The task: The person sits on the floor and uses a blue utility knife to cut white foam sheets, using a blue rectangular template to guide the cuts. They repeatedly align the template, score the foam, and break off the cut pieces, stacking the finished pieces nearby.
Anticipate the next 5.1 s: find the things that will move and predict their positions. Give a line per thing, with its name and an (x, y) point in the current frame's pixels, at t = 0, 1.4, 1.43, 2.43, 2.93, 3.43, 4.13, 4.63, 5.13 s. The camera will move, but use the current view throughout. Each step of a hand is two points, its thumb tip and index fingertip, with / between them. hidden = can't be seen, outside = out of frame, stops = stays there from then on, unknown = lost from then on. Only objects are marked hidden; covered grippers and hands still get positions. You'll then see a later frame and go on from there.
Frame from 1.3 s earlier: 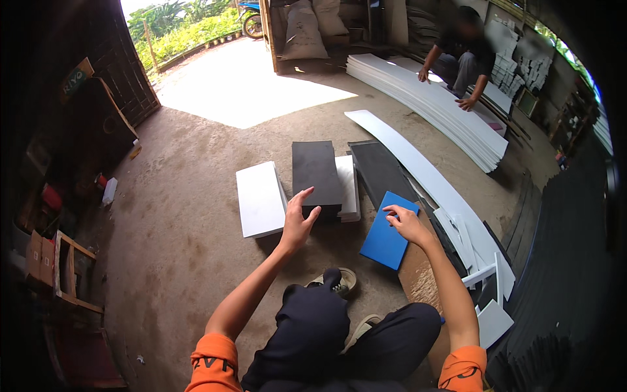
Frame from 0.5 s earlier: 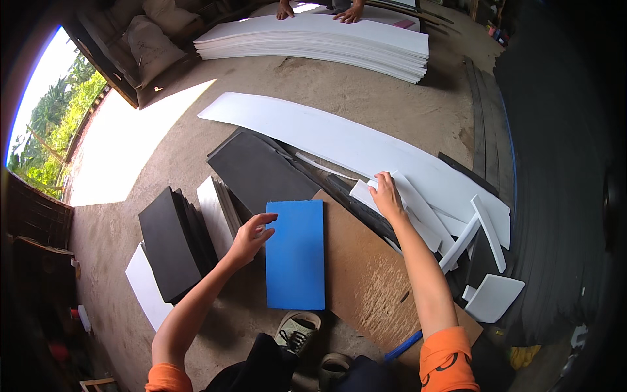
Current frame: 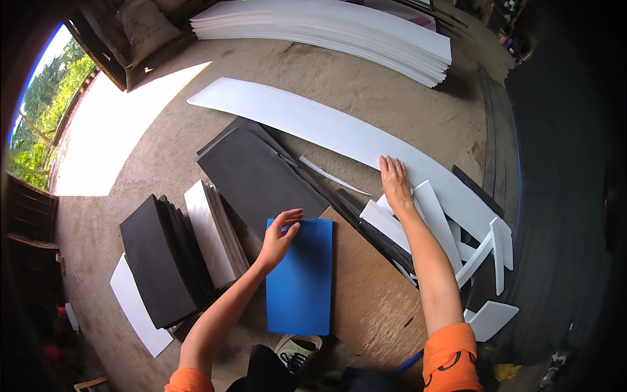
long white foam sheet: (361, 139) hidden hidden (446, 338) (454, 329) (441, 330) (443, 333) (440, 342) (432, 343)
blue utility knife: (409, 362) (409, 362) (409, 362) (409, 362) (409, 362) (409, 362) (414, 373) (417, 380) (429, 327)

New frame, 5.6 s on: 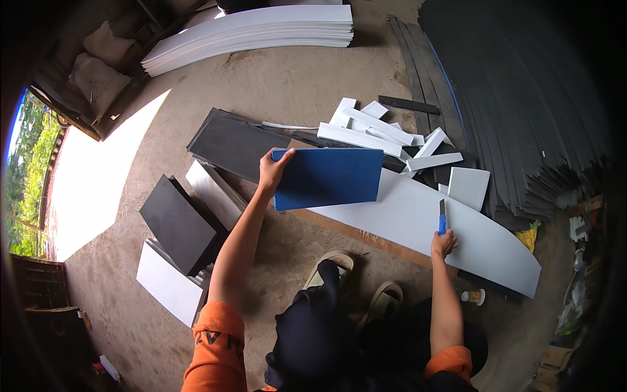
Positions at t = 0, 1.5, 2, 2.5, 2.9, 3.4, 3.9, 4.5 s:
blue rectangular template: (327, 177) (360, 203) (359, 204) (358, 204) (358, 205) (359, 205) stops
blue utility knife: (442, 221) (441, 235) stops
left hand: (296, 151)/(292, 157) (317, 198)/(317, 186) (314, 198)/(315, 186) (314, 198)/(315, 186) (313, 198)/(315, 186) (312, 198)/(314, 185) (319, 213)/(320, 187) (336, 228)/(339, 189)
right hand: (438, 234)/(446, 231) (396, 221)/(414, 212) (392, 221)/(412, 213) (392, 221)/(412, 212) (392, 220)/(412, 212) (401, 223)/(409, 213) stops

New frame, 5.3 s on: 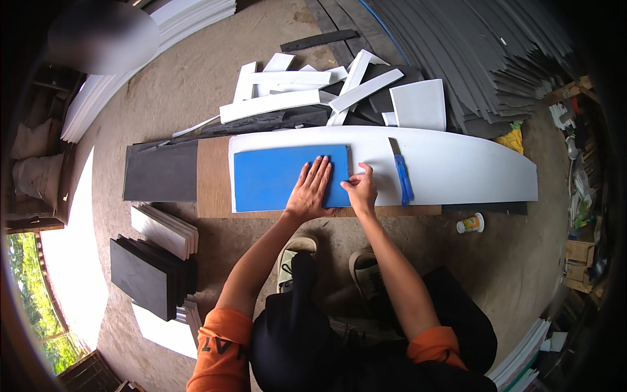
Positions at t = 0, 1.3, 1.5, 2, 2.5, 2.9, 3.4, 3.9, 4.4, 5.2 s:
blue utility knife: (402, 173) (377, 158) (382, 169) (386, 172) (354, 168) (351, 172) (355, 197) (352, 234) (358, 228) (353, 177)
right hand: (342, 183)/(359, 166) (380, 155)/(373, 173) (384, 161)/(378, 175) (384, 165)/(380, 176) (352, 161)/(359, 162) (344, 162)/(352, 163) (347, 180)/(351, 182) (346, 216)/(353, 212) (352, 212)/(357, 214) (345, 160)/(349, 169)

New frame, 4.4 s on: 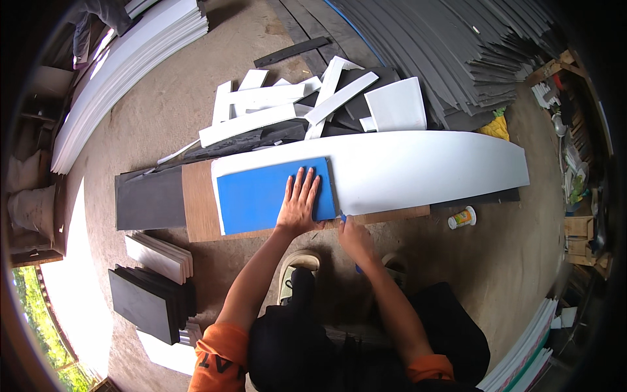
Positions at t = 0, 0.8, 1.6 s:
blue utility knife: (349, 238) (340, 189) (343, 244)
right hand: (342, 222)/(348, 224) (330, 171)/(336, 180) (336, 229)/(344, 224)

